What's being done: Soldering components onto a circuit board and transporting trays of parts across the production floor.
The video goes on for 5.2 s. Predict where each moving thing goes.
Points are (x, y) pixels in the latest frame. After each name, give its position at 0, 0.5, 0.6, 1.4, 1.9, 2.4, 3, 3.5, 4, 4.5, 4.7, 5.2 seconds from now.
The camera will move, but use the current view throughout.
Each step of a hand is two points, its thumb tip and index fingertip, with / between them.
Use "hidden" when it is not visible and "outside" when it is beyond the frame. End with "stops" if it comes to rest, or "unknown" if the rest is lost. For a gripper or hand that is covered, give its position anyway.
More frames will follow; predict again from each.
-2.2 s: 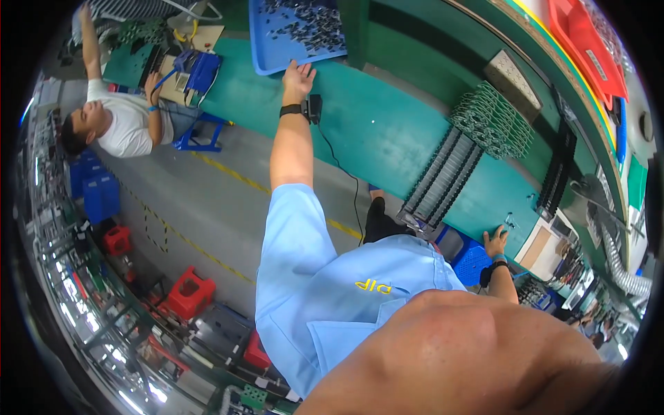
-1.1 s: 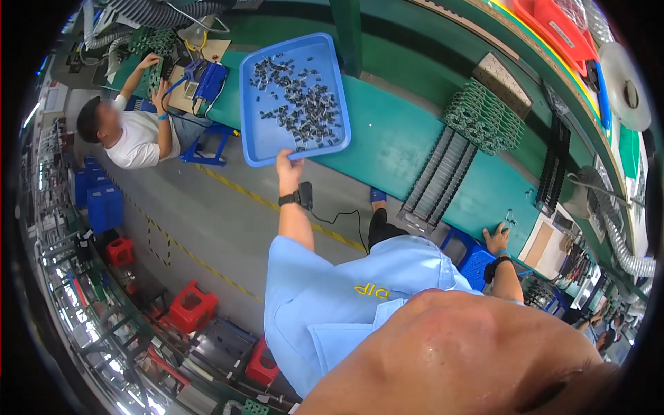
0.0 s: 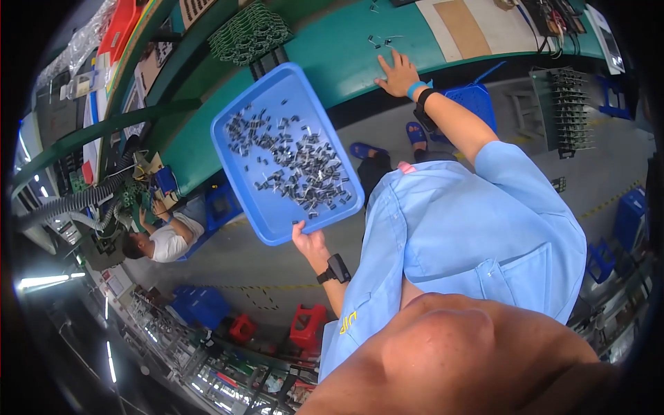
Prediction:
blue plastic tray: (287, 154) (328, 130) (331, 130) (346, 123) (340, 120) (343, 119) (367, 91) (418, 72) (424, 71) (448, 84) (458, 90) (448, 89)
beige perforated board: hidden hidden hidden hidden hidden hidden hidden hidden (283, 5) (328, 1) (343, 9) (350, 19)
pile of small black capacitors: (296, 161) (341, 130) (343, 130) (362, 102) (363, 88) (366, 86) (382, 51) (433, 31) (452, 37) (481, 53) (492, 60) (471, 50)
left hand: (303, 221)/(294, 212) (330, 192)/(322, 183) (333, 191)/(324, 181) (344, 176)/(335, 162) (335, 171)/(318, 155) (339, 171)/(321, 153) (324, 157)/(319, 143) (320, 14)/(312, 5) (316, 3)/outside (338, 29)/(341, 27) (350, 46)/(354, 44) (368, 72)/(376, 69)
right hand: (377, 76)/(382, 51) (385, 92)/(382, 83) (381, 101)/(378, 89) (394, 88)/(389, 78) (394, 87)/(390, 82) (397, 88)/(391, 82) (422, 51)/(418, 43) (470, 45)/(471, 34) (486, 64)/(492, 57) unknown

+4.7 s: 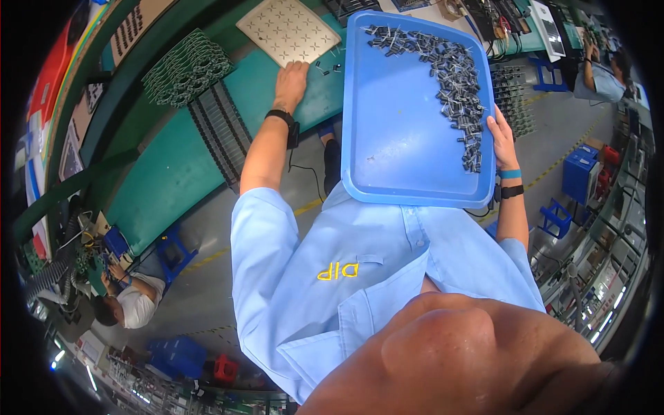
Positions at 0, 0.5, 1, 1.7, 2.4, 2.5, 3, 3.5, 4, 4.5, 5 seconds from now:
blue plastic tray: (418, 109) (417, 117) (376, 97) (374, 71) (432, 126) (439, 142) (341, 238) (222, 262) (147, 268) (112, 196) (120, 156)
beige perforated board: (288, 31) (297, 44) stops
pile of small black capacitors: (448, 73) (427, 64) (358, 50) (308, 45) (308, 51) stops
left hand: (300, 73)/(303, 70) (331, 105)/(335, 99) (310, 108)/(317, 101) (305, 99)/(316, 97) (338, 122)/(353, 113) (344, 133)/(359, 124) (256, 286)/(271, 251) (257, 289)/(249, 277) (174, 277)/(170, 275) (113, 230)/(118, 228) (124, 191)/(131, 191)
right hand: (488, 116)/(487, 102) (478, 87)/(471, 69) (422, 40)/(417, 25) outside (522, 77)/(510, 63) (526, 98)/(513, 86) (392, 149)/(367, 131) (262, 192)/(255, 176) (310, 133)/(315, 127) (338, 129)/(344, 127) (344, 131)/(353, 127)

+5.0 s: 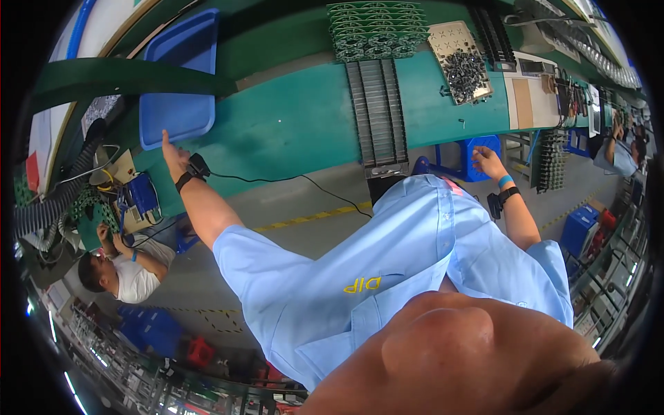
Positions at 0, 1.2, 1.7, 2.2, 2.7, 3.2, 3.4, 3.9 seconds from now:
blue plastic tray: (179, 81) (233, 60) stops
blue plastic stool: (477, 158) (485, 147) (501, 144) (526, 137) hidden hidden hidden hidden
left hand: (165, 131)/(170, 134) (464, 110)/(462, 103) (497, 84)/(498, 72) (480, 38)/(478, 27) (470, 31)/(465, 24) (457, 29)/(455, 23) (458, 26)/(456, 20) (453, 32)/(448, 23)
right hand: (472, 151)/(472, 149) (513, 167)/(510, 163) (525, 145)/(521, 140) (538, 110)/(537, 105) (533, 112)/(534, 107) stops

